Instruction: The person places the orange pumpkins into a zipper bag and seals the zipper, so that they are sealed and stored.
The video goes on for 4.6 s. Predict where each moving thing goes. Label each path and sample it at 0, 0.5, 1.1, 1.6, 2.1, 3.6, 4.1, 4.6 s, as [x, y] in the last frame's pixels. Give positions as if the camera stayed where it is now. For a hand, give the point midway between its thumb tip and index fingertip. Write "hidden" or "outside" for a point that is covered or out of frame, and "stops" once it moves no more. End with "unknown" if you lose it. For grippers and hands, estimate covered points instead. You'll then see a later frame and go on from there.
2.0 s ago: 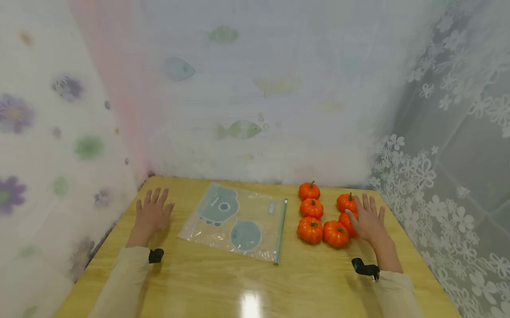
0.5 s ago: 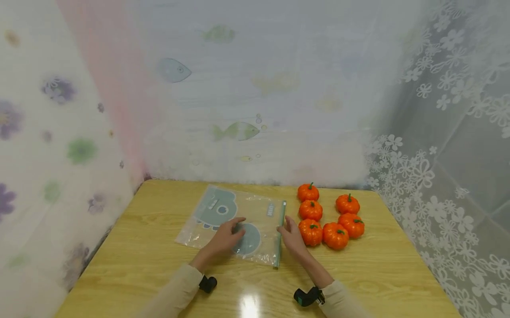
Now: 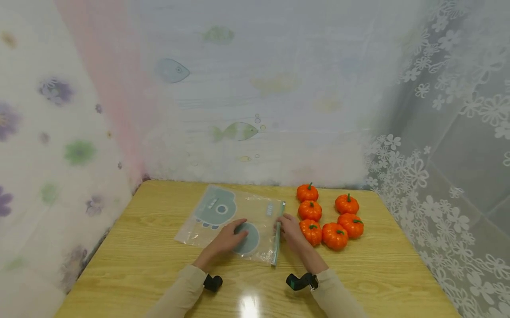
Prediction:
clear zipper bag with blue print: [234, 224] [234, 224] [235, 221] [234, 220] [234, 220] [232, 220] [231, 213] [230, 213]
left hand: [245, 225] [244, 226] [254, 217] [257, 209] [258, 207] [248, 202] [214, 188] [210, 193]
right hand: [274, 219] [272, 220] [271, 209] [263, 209] [258, 209] [254, 202] [268, 202] [264, 204]

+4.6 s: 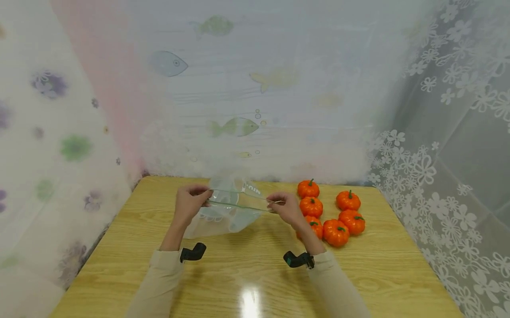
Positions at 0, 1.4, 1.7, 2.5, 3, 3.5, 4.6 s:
small orange pumpkin: [312, 229] [312, 229] [309, 230] [303, 229] [301, 230] [299, 232] [273, 222]
left hand: [210, 190] [236, 193] [235, 193] [234, 195] [233, 195] [235, 196] [240, 199]
right hand: [264, 201] [301, 212] [309, 217] [300, 228] [299, 228] [297, 230] [276, 224]

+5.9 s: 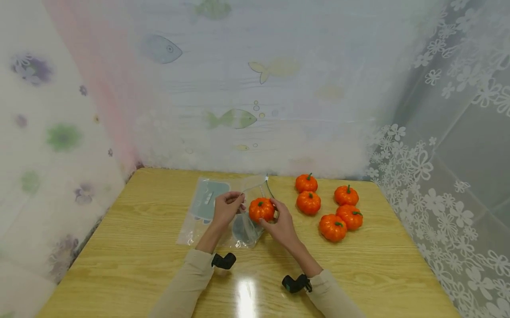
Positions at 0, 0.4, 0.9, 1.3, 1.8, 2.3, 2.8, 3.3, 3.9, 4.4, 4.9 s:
right hand: [262, 208] [257, 207] [257, 207] [255, 209] [262, 206] [287, 214] [322, 218] [334, 223] [337, 228] [333, 227] [330, 226]

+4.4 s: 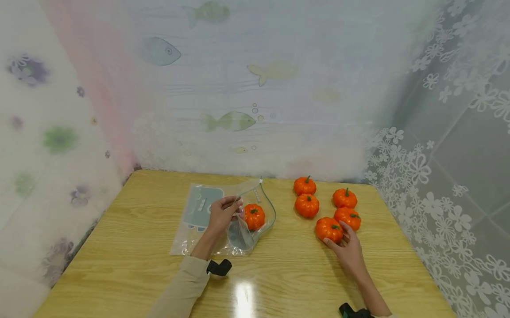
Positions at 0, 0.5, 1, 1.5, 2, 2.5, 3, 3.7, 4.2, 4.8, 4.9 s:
small orange pumpkin: [253, 216] [253, 216] [253, 216] [253, 216] [253, 216] [253, 216] [253, 216] [252, 209] [248, 207] [238, 200] [237, 200]
small orange pumpkin: [329, 231] [326, 230] [319, 234] [306, 237] [296, 241] [285, 225] [271, 226] [264, 224] [259, 222] [255, 219] [254, 219]
right hand: [330, 228] [327, 228] [320, 232] [308, 235] [297, 238] [288, 225] [273, 225] [264, 222] [261, 220] [255, 218] [254, 217]

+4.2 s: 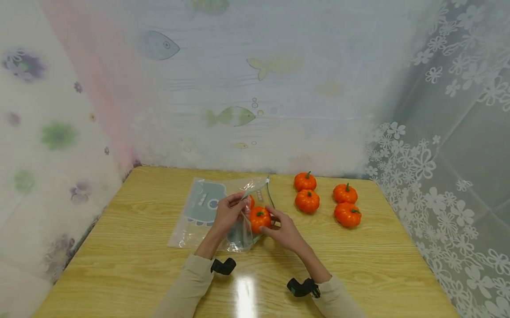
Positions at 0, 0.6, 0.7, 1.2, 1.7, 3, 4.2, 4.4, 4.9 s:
small orange pumpkin: [248, 203] [237, 197] [237, 196] [233, 191] stops
small orange pumpkin: [259, 218] [255, 215] [254, 215] [250, 214] [246, 213] stops
right hand: [261, 216] [255, 214] [254, 213] [251, 213] [248, 211] [293, 202] [311, 203] stops

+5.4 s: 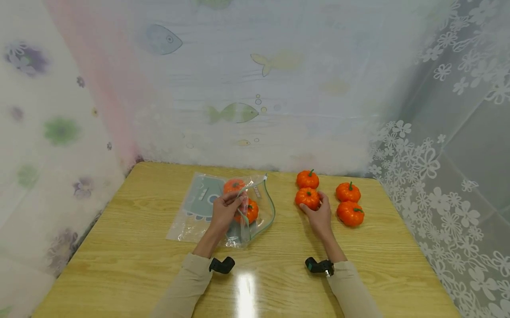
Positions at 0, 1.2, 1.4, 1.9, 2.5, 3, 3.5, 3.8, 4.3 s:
small orange pumpkin: [234, 189] [234, 189] [234, 189] [234, 189] [233, 183] [229, 182] stops
small orange pumpkin: [247, 210] [247, 210] [247, 210] [247, 210] [242, 210] [233, 207] [224, 204] stops
small orange pumpkin: [308, 199] [288, 199] [281, 203] [266, 213] [262, 212] [259, 208] [256, 210] [254, 211] [251, 210]
left hand: [241, 194] [245, 190] [246, 188] stops
right hand: [307, 197] [290, 199] [284, 202] [268, 211] [261, 210] [258, 206] [255, 208] [255, 209] [251, 208]

